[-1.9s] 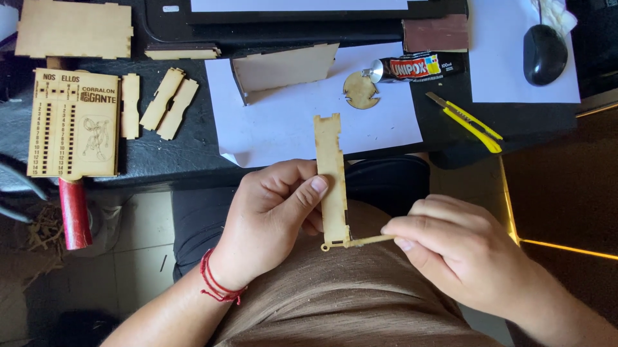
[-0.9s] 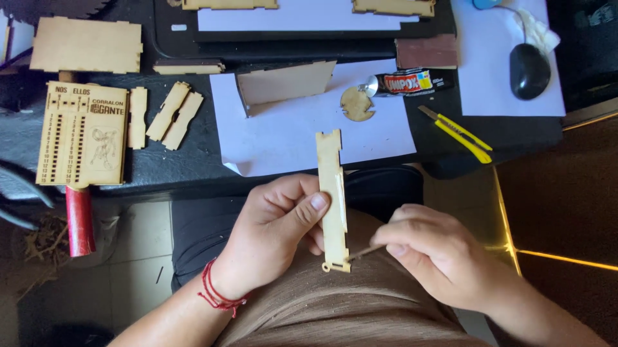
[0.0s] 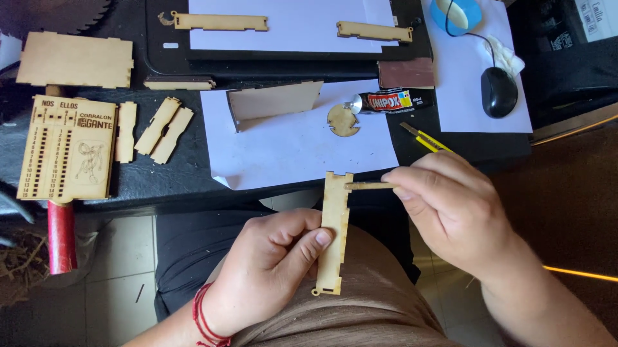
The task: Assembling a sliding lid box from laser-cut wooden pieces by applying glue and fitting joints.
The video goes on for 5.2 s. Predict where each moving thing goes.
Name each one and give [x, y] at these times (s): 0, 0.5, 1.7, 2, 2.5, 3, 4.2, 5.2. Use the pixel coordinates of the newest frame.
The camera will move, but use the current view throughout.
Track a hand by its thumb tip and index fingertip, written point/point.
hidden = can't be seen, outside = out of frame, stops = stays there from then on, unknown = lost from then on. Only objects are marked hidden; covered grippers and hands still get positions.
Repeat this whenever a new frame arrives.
notched wooden side strip with loop: [334, 233] [338, 235] [336, 236] [340, 242] [341, 264] [333, 271] [347, 260] [329, 231]
thin wooden glue stick: [379, 185] [388, 186] [377, 255] [388, 229] [380, 233] [379, 231] [399, 208] [380, 248]
left hand: [328, 232]/[323, 256] [331, 235]/[326, 254] [330, 237]/[334, 251] [336, 243]/[341, 249] [337, 259]/[344, 272] [329, 267]/[337, 280] [341, 259]/[332, 275] [323, 230]/[330, 245]
right hand: [400, 185]/[390, 176] [406, 185]/[401, 179] [396, 250]/[393, 243] [410, 220]/[412, 219] [399, 231]/[394, 216] [394, 232]/[391, 226] [423, 204]/[420, 198] [404, 245]/[395, 234]

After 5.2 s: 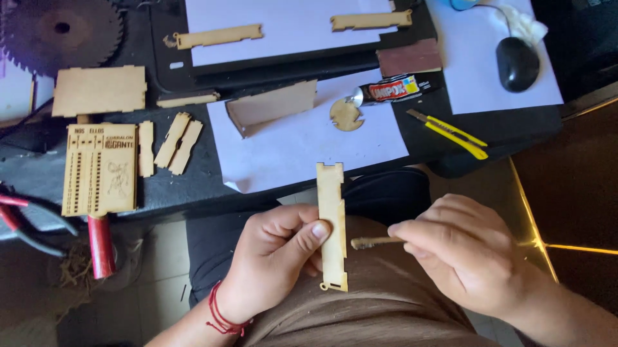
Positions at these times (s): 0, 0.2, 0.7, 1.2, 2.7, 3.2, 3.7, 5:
notched wooden side strip with loop: [332, 227] [334, 225] [328, 218] [323, 207] [330, 238] [336, 245] [340, 240] [337, 260]
thin wooden glue stick: [382, 240] [388, 219] [371, 245] [370, 268] [351, 275] [354, 278] [358, 281] [373, 232]
left hand: [325, 225]/[335, 240] [328, 226]/[338, 239] [320, 218]/[330, 231] [316, 210]/[327, 219] [326, 233]/[335, 260] [335, 238]/[343, 260] [340, 235]/[344, 262] [339, 252]/[344, 274]
right hand: [406, 236]/[396, 225] [415, 215]/[405, 206] [391, 238]/[385, 224] [388, 264]/[382, 252] [369, 270]/[369, 258] [375, 278]/[372, 263] [376, 282]/[378, 268] [391, 233]/[397, 222]

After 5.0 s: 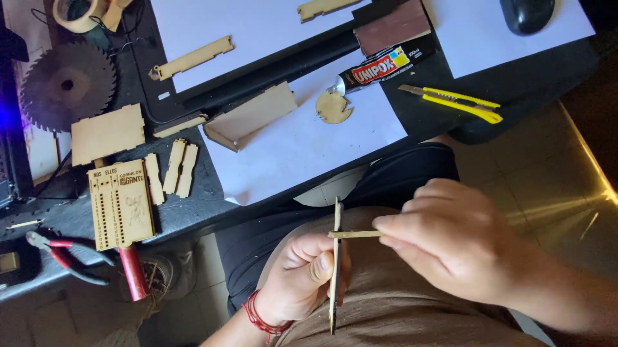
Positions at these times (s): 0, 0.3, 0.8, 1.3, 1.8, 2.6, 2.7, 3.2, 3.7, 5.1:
notched wooden side strip with loop: [335, 265] [337, 266] [335, 265] [333, 263] [340, 266] [304, 239] [287, 230] [233, 183] [250, 142] [284, 133]
thin wooden glue stick: [363, 233] [367, 236] [370, 228] [370, 236] [376, 227] [352, 117] [349, 114] [366, 113] stops
left hand: [334, 258]/[347, 277] [334, 259]/[349, 277] [333, 259]/[346, 275] [331, 256]/[347, 269] [336, 259]/[349, 277] [298, 247]/[304, 240] [283, 239]/[286, 235] [228, 197]/[231, 199] [218, 171]/[221, 159] [205, 143]/[199, 111]
right hand: [381, 233]/[383, 222] [382, 239]/[381, 229] [397, 231]/[392, 225] [394, 244]/[396, 235] [399, 234]/[401, 226] [373, 118]/[352, 116] [372, 114]/[354, 115] [313, 211]/[313, 201] [304, 134]/[317, 158] [310, 106]/[318, 129]

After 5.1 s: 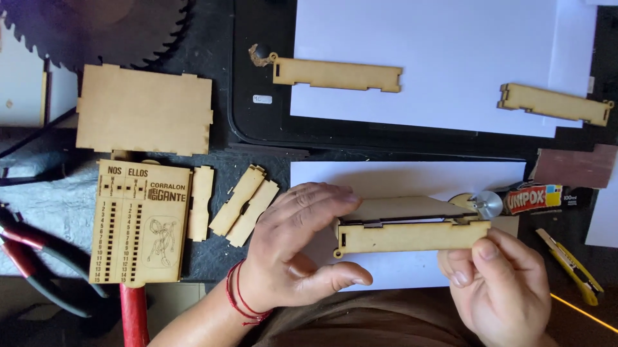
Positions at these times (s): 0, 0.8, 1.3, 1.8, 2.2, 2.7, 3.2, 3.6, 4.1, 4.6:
notched wooden side strip with loop: [413, 237] [413, 240] [409, 232] [405, 234] [403, 232] [408, 231] [408, 231] [407, 227] [404, 216] [413, 233]
left hand: [368, 282]/[354, 202] [363, 274]/[350, 210] [367, 229]/[374, 195] [376, 222]/[384, 213] [376, 220]/[382, 213] [376, 219]/[387, 211] [366, 216]/[387, 210] [364, 215]/[383, 209] [351, 221]/[378, 201] [309, 228]/[353, 186]
right hand: [482, 248]/[472, 272] [480, 248]/[464, 269] [474, 241]/[466, 267] [465, 245]/[439, 256] [475, 237]/[462, 260] [463, 212]/[497, 252] [470, 208]/[469, 240] [470, 204]/[482, 243] [463, 192]/[469, 191] [497, 223]/[495, 186]

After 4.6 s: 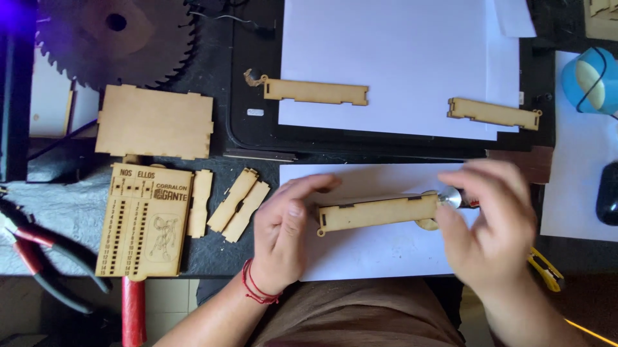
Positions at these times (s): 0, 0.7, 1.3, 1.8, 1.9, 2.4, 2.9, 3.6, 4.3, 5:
notched wooden side strip with loop: [379, 212] [366, 207] [440, 260] [424, 236] [423, 244] [425, 289] [405, 274] [363, 260] [354, 235] [359, 235]
wooden box panel with attached end wall: [377, 200] [357, 198] [403, 261] [410, 252] [408, 243] [380, 259] [379, 270] [386, 287] [350, 256] [361, 261]
left hand: [295, 207]/[331, 181] [255, 240]/[303, 186] [294, 223]/[310, 238] [272, 294]/[329, 240] [339, 328]/[346, 258] outside [322, 320]/[342, 308] [325, 278]/[323, 259] [324, 255]/[335, 223] [323, 260]/[343, 245]
right hand: [446, 205]/[445, 178] [357, 221]/[361, 193] [447, 188]/[411, 198] [441, 194]/[407, 170] [441, 206]/[419, 189] [466, 271]/[447, 214] [434, 249]/[412, 200] [382, 233]/[351, 218] [361, 254]/[377, 271] [354, 255]/[367, 263]

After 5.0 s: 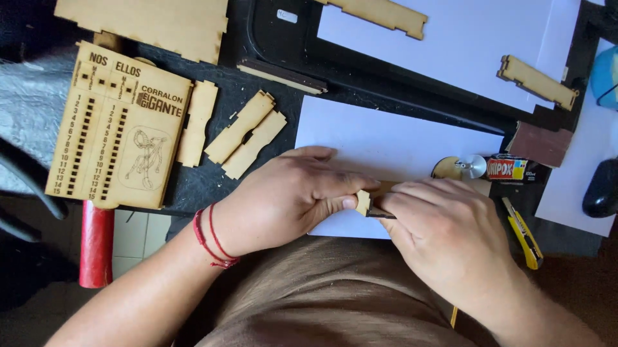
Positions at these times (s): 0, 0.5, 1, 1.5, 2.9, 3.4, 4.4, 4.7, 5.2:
wooden box panel with attached end wall: [388, 215] [387, 211] [415, 213] stops
engraved wooden scoreboard lid: [120, 126] [120, 126] [120, 126] [120, 126] outside [372, 340] outside outside outside
left hand: [355, 207]/[375, 195] [353, 206]/[365, 186] [292, 228]/[291, 219] [176, 225]/[131, 182] outside outside outside outside outside
right hand: [381, 208]/[394, 218] [376, 209]/[390, 215] [390, 227]/[416, 182] [430, 234]/[435, 240] [422, 316]/[420, 296] [410, 305]/[407, 291] outside outside [438, 343]/[418, 326]

